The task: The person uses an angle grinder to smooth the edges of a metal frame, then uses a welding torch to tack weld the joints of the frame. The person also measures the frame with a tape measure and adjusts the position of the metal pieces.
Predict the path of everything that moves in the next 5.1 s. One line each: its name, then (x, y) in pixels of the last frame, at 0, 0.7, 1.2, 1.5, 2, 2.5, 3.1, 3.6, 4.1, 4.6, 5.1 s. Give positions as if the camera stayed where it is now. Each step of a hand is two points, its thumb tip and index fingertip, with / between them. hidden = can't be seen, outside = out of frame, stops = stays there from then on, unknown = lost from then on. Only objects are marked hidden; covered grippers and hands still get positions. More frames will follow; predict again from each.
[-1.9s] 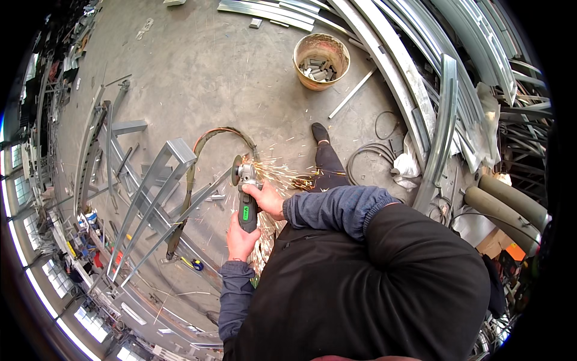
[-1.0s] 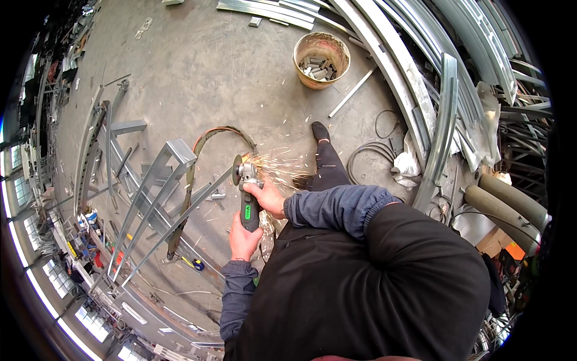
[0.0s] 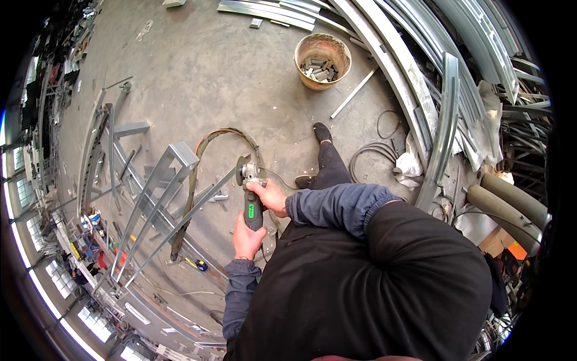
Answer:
angle grinder with green label: (252, 198) (255, 212) (248, 203) (249, 201) (249, 200) (249, 203) (248, 202) (255, 211) (226, 232) (190, 300) (221, 292)
left hand: (264, 228)/(247, 212) (266, 242)/(248, 225) (259, 234)/(242, 217) (259, 232)/(241, 214) (260, 231)/(242, 215) (260, 234)/(243, 217) (258, 234)/(242, 218) (266, 242)/(249, 227) (255, 238)/(235, 230) (228, 278)/(215, 264) (241, 270)/(240, 270)
right hand: (248, 186)/(256, 187) (249, 208)/(259, 201) (243, 200)/(250, 192) (244, 197)/(252, 188) (245, 195)/(248, 192) (245, 199)/(251, 191) (244, 197)/(252, 191) (249, 207)/(251, 210) (232, 221)/(226, 213) (195, 283)/(184, 274) (214, 212)/(211, 206)

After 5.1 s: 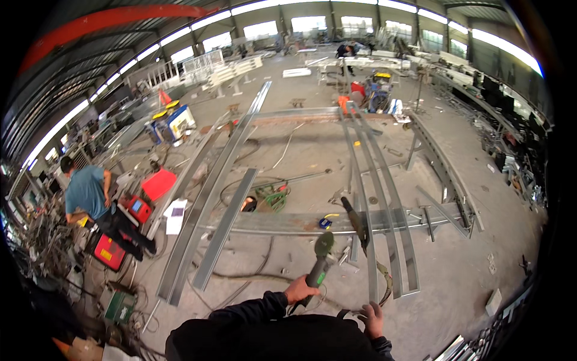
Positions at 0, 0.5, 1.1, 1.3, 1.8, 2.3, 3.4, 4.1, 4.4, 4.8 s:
angle grinder with green label: (320, 268) (292, 253) (277, 224) (285, 222) (288, 216) (300, 222) (292, 221) stops
left hand: (319, 292)/(315, 283) (298, 265)/(296, 267) (299, 227)/(297, 234) (302, 228)/(299, 233) (308, 225)/(304, 228) (312, 241)/(310, 239) (278, 287)/(275, 289) (255, 326)/(254, 331) (242, 314)/(240, 314) (222, 273)/(212, 262)
right hand: (368, 307)/(369, 302) (364, 326)/(366, 322) (359, 301)/(362, 302) (357, 304)/(361, 306) (358, 289)/(361, 290) (352, 277)/(355, 278) (350, 295)/(350, 294) (334, 291)/(334, 288) (332, 298)/(335, 300) (323, 300)/(327, 302)

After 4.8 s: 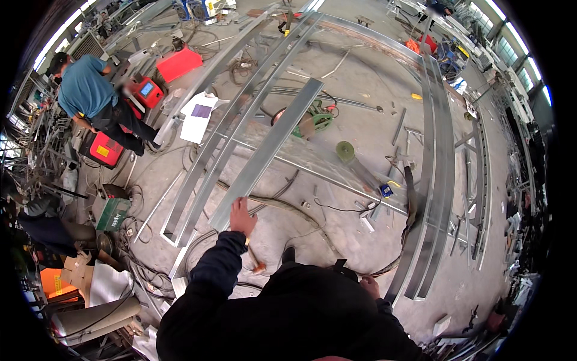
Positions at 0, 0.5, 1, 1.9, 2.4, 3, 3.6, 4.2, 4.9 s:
short rectangular steel tube: (268, 150) (278, 138) (265, 202) (331, 243) (349, 287) (298, 299) (309, 300) (304, 303) (309, 309)
left hand: (255, 213)/(246, 196) (249, 201)/(233, 177) (258, 261)/(248, 243) (297, 322)/(279, 286) (310, 316)/(330, 286) (292, 304)/(296, 292) (285, 297)/(290, 286) (264, 292)/(269, 286) (254, 297)/(266, 290)
right hand: (361, 280)/(361, 279) (359, 303)/(361, 301) (331, 257)/(333, 253) (315, 268)/(306, 253) (435, 264)/(421, 252) (374, 309)/(368, 306) (384, 314)/(375, 301) (355, 309)/(342, 301) (359, 321)/(343, 309)

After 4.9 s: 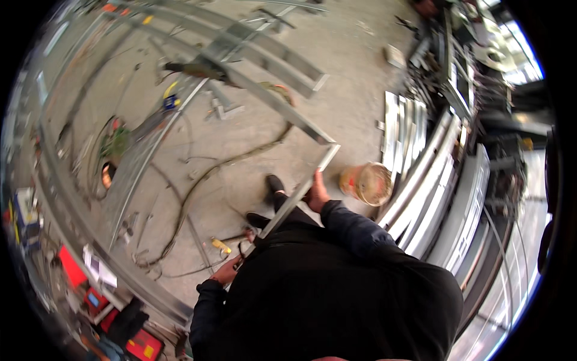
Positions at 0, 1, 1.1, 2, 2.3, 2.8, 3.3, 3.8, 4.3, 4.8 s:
short rectangular steel tube: (270, 227) (203, 182) (192, 182) (213, 202) (243, 223) (283, 221) (295, 225) (289, 219) (279, 215) (282, 212)
welding torch with sleeved cable: (171, 67) (171, 67) (171, 67) (202, 62) (340, 104) (426, 148) (371, 154) (352, 166) (335, 163) (332, 163)
left hand: (246, 272)/(246, 255) (232, 260)/(235, 248) (231, 257)/(232, 249) (238, 247)/(233, 237) (263, 274)/(257, 258) (270, 281)/(265, 262) (260, 278)/(258, 258) (253, 274)/(251, 252) (249, 268)/(246, 253) (273, 219)/(275, 214)
right hand: (320, 169)/(298, 180) (208, 83)/(205, 95) (191, 82)/(196, 74) (217, 96)/(223, 78) (324, 151)/(322, 127) (408, 169)/(399, 161) (355, 158)/(355, 158) (341, 165)/(334, 165) (320, 167)/(317, 167) (320, 166)/(313, 165)

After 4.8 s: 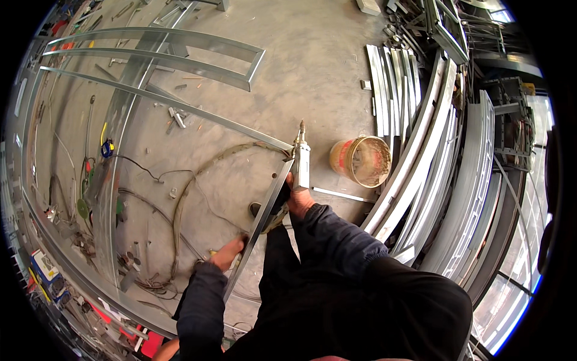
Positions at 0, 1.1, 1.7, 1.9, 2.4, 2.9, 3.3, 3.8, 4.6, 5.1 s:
short rectangular steel tube: (252, 239) (255, 225) (256, 221) (257, 220) (257, 216) (257, 219) (257, 220) (257, 226) (260, 217) (276, 182)
welding torch with sleeved cable: (301, 167) (292, 130) (293, 130) (291, 131) stops
left hand: (245, 248)/(248, 237) (271, 193)/(267, 182) (270, 181)/(271, 178) (266, 170)/(270, 175) (271, 157)/(273, 171) (269, 158)/(271, 173) (267, 159)/(269, 171) (276, 187)/(260, 166) (279, 188)/(272, 167) (279, 185)/(275, 166)
right hand: (285, 175)/(280, 172) (275, 150)/(274, 148) (275, 151)/(276, 151) (274, 152)/(274, 149) (274, 151)/(275, 150) (272, 153)/(273, 150) (272, 153)/(274, 151) (270, 154)/(272, 151) (276, 153)/(278, 152) (277, 154)/(276, 147)

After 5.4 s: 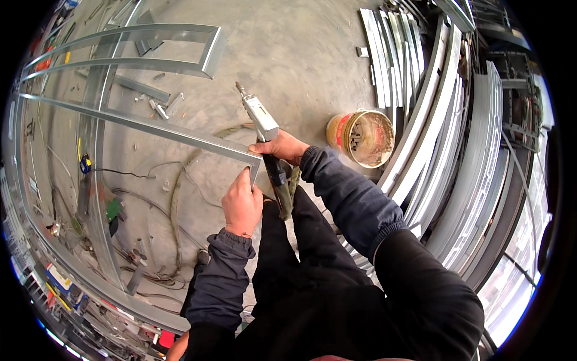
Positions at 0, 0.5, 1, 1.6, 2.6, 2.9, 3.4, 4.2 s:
short rectangular steel tube: (253, 177) (254, 179) (255, 176) (243, 247) (245, 245) (245, 246) (254, 179) (265, 186)
welding torch with sleeved cable: (261, 120) (257, 120) (256, 120) (251, 118) (252, 119) (250, 119) (256, 121) (297, 123)
left hand: (253, 186)/(248, 168) (252, 190)/(243, 159) (253, 189)/(243, 152) (250, 188)/(240, 148) (250, 189)/(240, 150) (251, 188)/(240, 150) (253, 190)/(243, 152) (266, 197)/(253, 165)
right hand: (251, 150)/(250, 134) (247, 150)/(251, 146) (247, 149)/(251, 145) (243, 148)/(247, 143) (245, 151)/(249, 146) (244, 151)/(247, 144) (248, 151)/(251, 146) (286, 152)/(284, 143)

